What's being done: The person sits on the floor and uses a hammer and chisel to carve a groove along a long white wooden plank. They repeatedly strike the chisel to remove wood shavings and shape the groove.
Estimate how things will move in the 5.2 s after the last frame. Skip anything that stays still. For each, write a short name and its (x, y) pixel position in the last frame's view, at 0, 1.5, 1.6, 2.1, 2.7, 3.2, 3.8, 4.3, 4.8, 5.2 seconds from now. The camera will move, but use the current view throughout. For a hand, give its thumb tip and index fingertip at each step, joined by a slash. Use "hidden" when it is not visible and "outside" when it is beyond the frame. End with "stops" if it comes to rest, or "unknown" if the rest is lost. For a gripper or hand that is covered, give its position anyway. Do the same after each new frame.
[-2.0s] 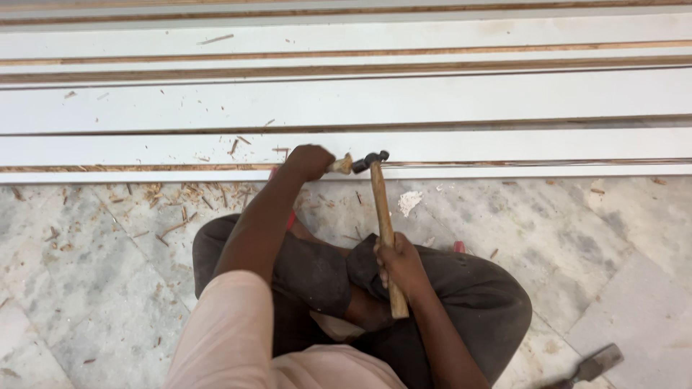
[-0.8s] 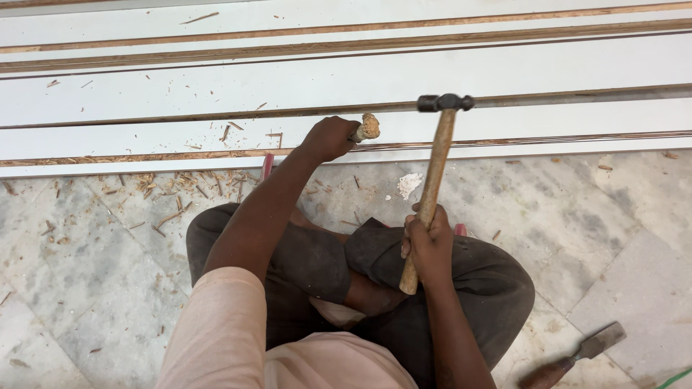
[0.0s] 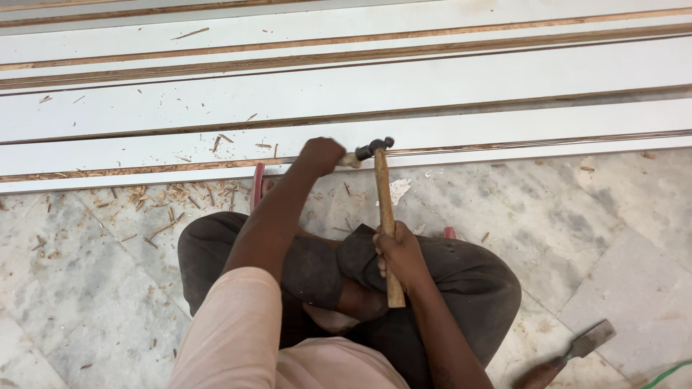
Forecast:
ball-peen hammer with wooden handle: (386, 214) (374, 214) (386, 206) (410, 201) (449, 193) (419, 196) (395, 219) (350, 246) (347, 240) (347, 240)
chisel with frayed pale wooden handle: (337, 160) (307, 155) (313, 148) (345, 147) (349, 151) (314, 139) (301, 154) (338, 182) (350, 204) (362, 208)
left hand: (332, 162)/(337, 159) (301, 159)/(305, 156) (312, 156)/(312, 150) (344, 158)/(343, 150) (348, 161)/(346, 153) (308, 143)/(317, 130) (312, 154)/(309, 141) (340, 191)/(348, 171) (357, 219)/(368, 196) (365, 219)/(372, 199)
right hand: (377, 237)/(377, 233) (367, 241)/(369, 236) (376, 234)/(378, 229) (395, 228)/(396, 219) (412, 234)/(418, 222) (399, 225)/(402, 217) (388, 227)/(389, 225) (353, 264)/(357, 248) (381, 214)/(375, 199) (381, 198)/(376, 183)

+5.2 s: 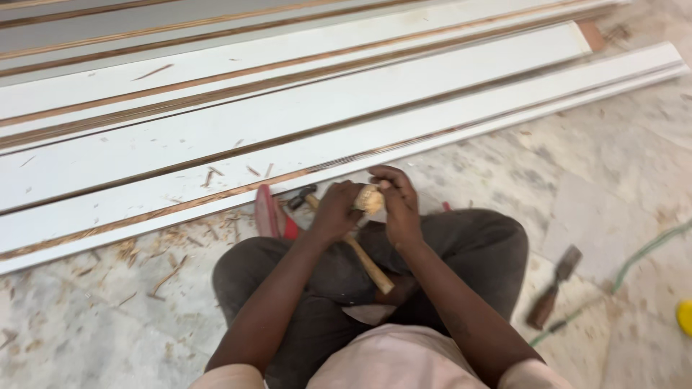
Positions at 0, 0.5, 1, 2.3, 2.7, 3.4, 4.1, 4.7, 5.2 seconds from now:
chisel with frayed pale wooden handle: (360, 203) (364, 198) (348, 199) (406, 150) (403, 158) (399, 162) (401, 168) (315, 127) (326, 138)
left hand: (364, 212)/(367, 192) (372, 206)/(367, 182) (361, 200)/(354, 173) (431, 161)/(427, 133) (425, 170)/(416, 139) (424, 175)/(415, 146) (424, 182)/(413, 145) (341, 121)/(339, 122) (345, 140)/(341, 134)
right hand: (385, 186)/(376, 174) (386, 172)/(382, 166) (407, 144)/(394, 160) (494, 113)/(469, 124) (488, 115)/(460, 127) (482, 116)/(454, 130) (485, 115)/(455, 131) (345, 238)/(354, 222) (337, 241)/(344, 232)

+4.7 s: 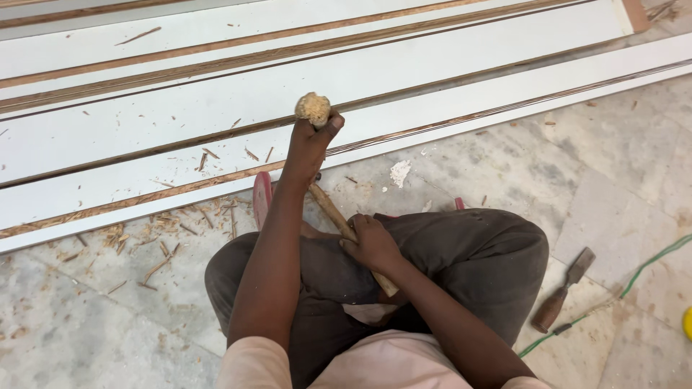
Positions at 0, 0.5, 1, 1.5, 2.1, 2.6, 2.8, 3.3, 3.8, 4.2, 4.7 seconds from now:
ball-peen hammer with wooden handle: (344, 227) (337, 234) (339, 235) (414, 203) (420, 156) (417, 176) (511, 120) (470, 163) (435, 176) (452, 144) (373, 179)
chisel with frayed pale wooden handle: (314, 125) (324, 135) (327, 132) (335, 133) (332, 134) (333, 136) (332, 135) (300, 140) (304, 142) (308, 143) (314, 146)
left hand: (344, 120)/(341, 120) (346, 139)/(341, 130) (336, 138)/(331, 128) (340, 140)/(338, 128) (338, 141)/(336, 132) (337, 140)/(332, 130) (338, 145)/(331, 137) (312, 142)/(311, 139) (315, 146)/(314, 142) (318, 147)/(315, 143) (323, 150)/(314, 145)
right hand: (342, 244)/(352, 226) (334, 247)/(341, 236) (335, 245)/(339, 248) (408, 240)/(413, 228) (426, 206)/(437, 187) (411, 209)/(414, 208) (483, 188)/(488, 177) (446, 211)/(451, 205) (420, 224)/(423, 212) (438, 219)/(448, 200) (385, 220)/(392, 207)

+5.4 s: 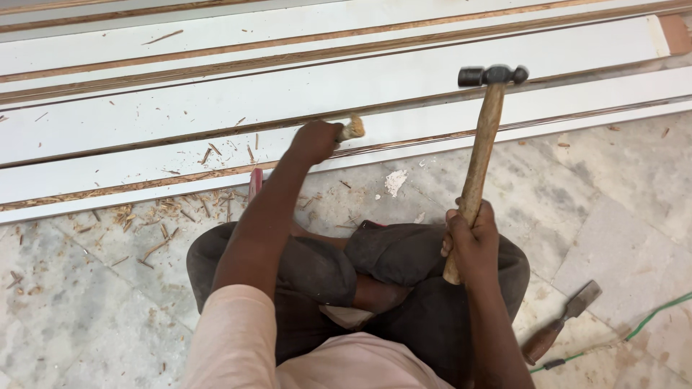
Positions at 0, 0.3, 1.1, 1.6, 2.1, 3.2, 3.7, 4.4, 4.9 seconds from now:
ball-peen hammer with wooden handle: (478, 168) (459, 177) (401, 191) (462, 171) (405, 191) (429, 181) (452, 180) (396, 193) (429, 186)
chisel with frayed pale wooden handle: (341, 135) (340, 128) (352, 139) (353, 133) (354, 137) (350, 131) (355, 134) (342, 135) (342, 129)
left hand: (340, 144)/(341, 134) (345, 138)/(339, 130) (351, 148)/(349, 141) (355, 145)/(354, 133) (354, 148)/(354, 137) (350, 144)/(352, 128) (353, 146)/(353, 136) (341, 144)/(340, 136) (342, 142)/(341, 127)
right hand: (452, 214)/(457, 204) (438, 211)/(441, 205) (394, 227)/(398, 224) (427, 212)/(433, 202) (396, 228)/(400, 222) (408, 216)/(412, 209) (419, 220)/(425, 211) (389, 229)/(396, 225) (409, 219)/(410, 210)

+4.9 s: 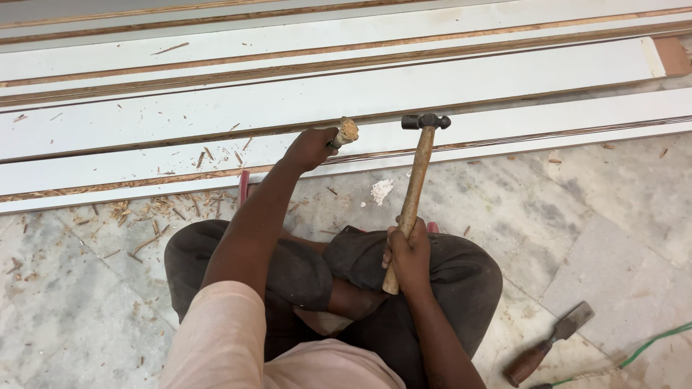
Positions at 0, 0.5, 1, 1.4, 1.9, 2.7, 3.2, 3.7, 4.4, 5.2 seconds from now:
ball-peen hammer with wooden handle: (413, 197) (378, 200) (407, 186) (443, 179) (375, 211) (390, 207) (393, 206) (593, 206) (396, 190) (455, 172)
chisel with frayed pale wooden handle: (336, 139) (340, 144) (331, 137) (340, 140) (315, 158) (343, 135) (345, 130) (350, 130) (352, 137) (361, 141)
left hand: (336, 152)/(336, 138) (334, 154)/(334, 148) (333, 148)/(329, 138) (340, 151)/(340, 139) (309, 163)/(310, 158) (350, 143)/(346, 134) (351, 142)/(347, 128) (354, 141)/(351, 129) (356, 147)/(353, 136) (357, 149)/(359, 141)
right hand: (391, 229)/(395, 220) (369, 237)/(377, 230) (388, 224)/(392, 214) (408, 220)/(414, 208) (368, 240)/(370, 236) (376, 230)/(379, 226) (380, 235)/(383, 227) (473, 214)/(514, 201) (400, 220)/(409, 209) (431, 215)/(436, 203)

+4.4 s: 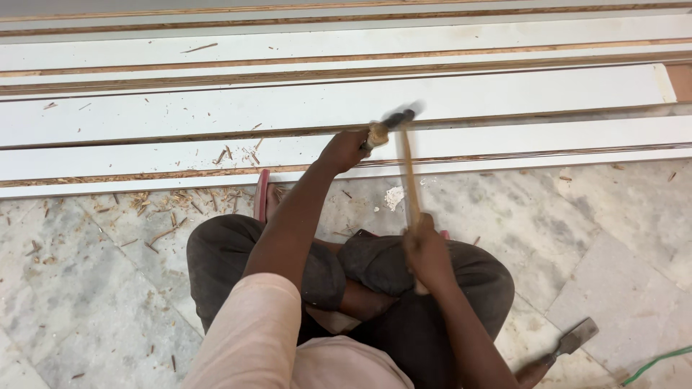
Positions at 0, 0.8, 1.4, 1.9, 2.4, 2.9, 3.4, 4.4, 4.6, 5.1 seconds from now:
ball-peen hammer with wooden handle: (412, 194) (469, 179) (491, 186) (467, 208) (454, 211) (455, 213) (452, 206) (411, 190) (421, 187) (424, 206)
chisel with frayed pale wooden handle: (367, 144) (374, 148) (377, 152) (360, 143) (339, 151) (336, 146) (336, 141) (350, 149) (361, 150) (353, 166)
left hand: (369, 154)/(367, 143) (370, 156)/(372, 149) (371, 159)/(372, 154) (360, 154)/(360, 143) (346, 157)/(339, 147) (344, 153)/(338, 143) (344, 149)/(339, 143) (355, 160)/(351, 148) (360, 163)/(359, 153) (345, 168)/(346, 164)
right hand: (414, 223)/(423, 214) (445, 219)/(449, 209) (440, 223)/(445, 219) (441, 232)/(445, 228) (435, 235)/(437, 232) (435, 237)/(438, 235) (432, 240)/(436, 230) (400, 228)/(414, 217) (414, 233)/(421, 227) (410, 240)/(413, 234)

